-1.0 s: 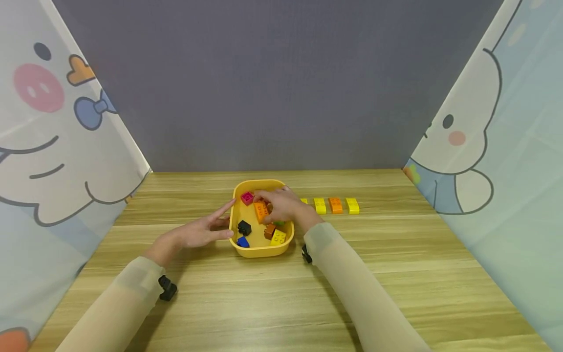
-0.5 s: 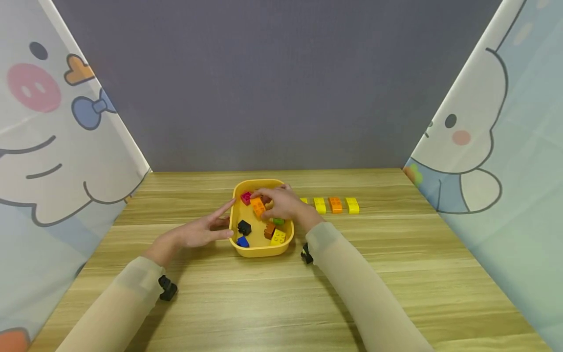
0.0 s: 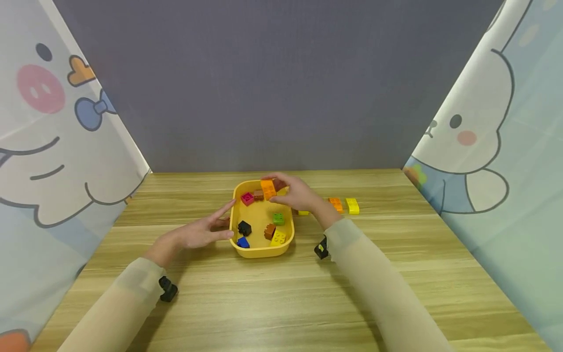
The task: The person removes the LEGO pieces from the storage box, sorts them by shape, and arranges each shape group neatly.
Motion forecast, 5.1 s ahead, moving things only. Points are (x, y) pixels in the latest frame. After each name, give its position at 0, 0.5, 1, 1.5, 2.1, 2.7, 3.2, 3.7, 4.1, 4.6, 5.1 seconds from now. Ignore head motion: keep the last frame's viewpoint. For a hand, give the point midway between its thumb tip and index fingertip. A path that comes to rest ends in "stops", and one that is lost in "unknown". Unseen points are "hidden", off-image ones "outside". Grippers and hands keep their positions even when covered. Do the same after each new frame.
orange rectangular LEGO brick: (268, 189) (308, 185) (351, 185) (371, 196) (371, 203) stops
right hand: (263, 191) (306, 187) (351, 186) (372, 196) (372, 203) (370, 205) (371, 205) (368, 193) (333, 195) (279, 224) (267, 247)

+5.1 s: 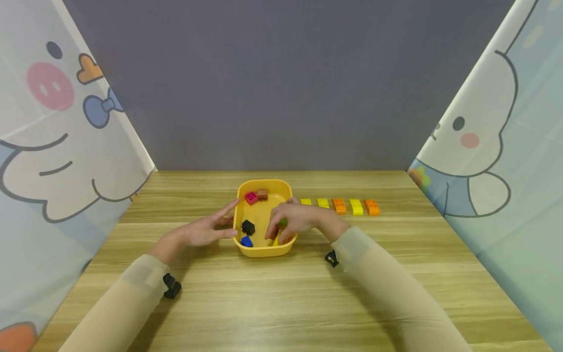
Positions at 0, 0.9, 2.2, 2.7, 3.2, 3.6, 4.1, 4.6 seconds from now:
yellow rectangular LEGO brick: (278, 239) (265, 234) (267, 230) (266, 233) (266, 232) (264, 233) (264, 223) (295, 193)
right hand: (270, 246) (262, 230) (260, 228) (258, 237) (261, 237) (260, 237) (260, 225) (294, 196)

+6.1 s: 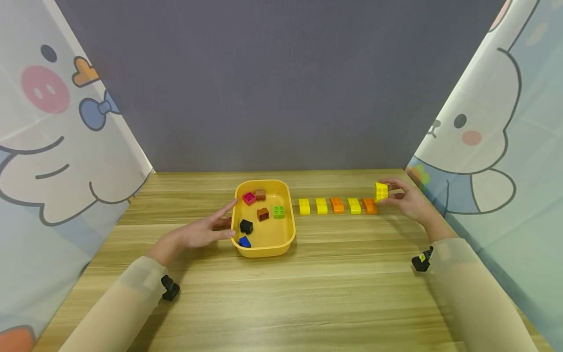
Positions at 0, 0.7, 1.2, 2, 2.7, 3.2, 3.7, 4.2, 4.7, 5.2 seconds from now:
yellow rectangular LEGO brick: (382, 192) (389, 202) stops
right hand: (384, 192) (394, 203) (392, 204) (391, 205) (392, 193) (354, 194) (277, 209) (241, 238) (242, 247) (249, 244)

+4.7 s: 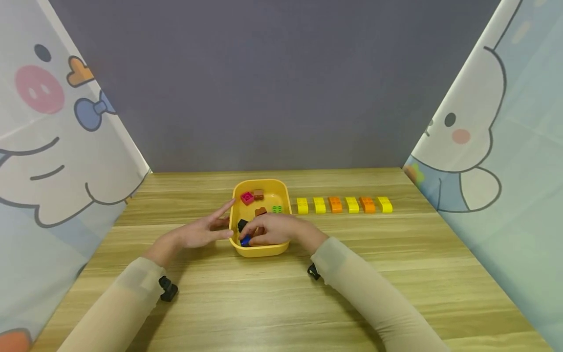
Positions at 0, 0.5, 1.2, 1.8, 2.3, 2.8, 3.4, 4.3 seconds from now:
blue square LEGO brick: (245, 241) (250, 237) (250, 227) (252, 217) (285, 201) (307, 205) (307, 218) (306, 223)
right hand: (241, 246) (248, 244) (245, 235) (247, 223) (282, 205) (307, 207) (307, 221) (307, 225)

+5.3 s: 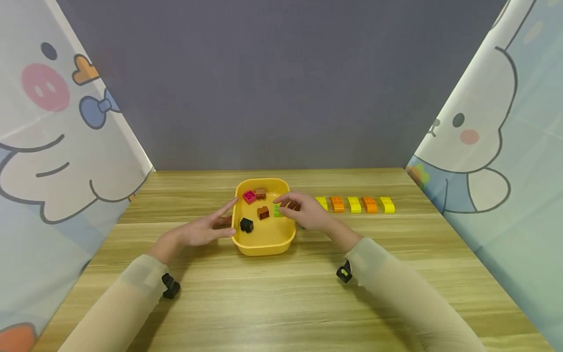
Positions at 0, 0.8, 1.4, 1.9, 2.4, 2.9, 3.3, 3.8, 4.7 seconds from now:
black square LEGO brick: (246, 225) (248, 226) (250, 221) (265, 205) (305, 201) (324, 209) (324, 218) stops
right hand: (276, 209) (243, 232) (244, 225) (262, 209) (306, 203) (328, 211) (328, 220) stops

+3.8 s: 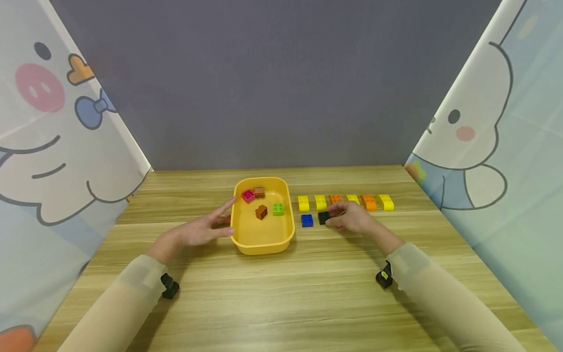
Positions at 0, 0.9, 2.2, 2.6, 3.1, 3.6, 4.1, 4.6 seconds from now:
right hand: (327, 219) (328, 219) (252, 206) (252, 215) (256, 220) (256, 213) stops

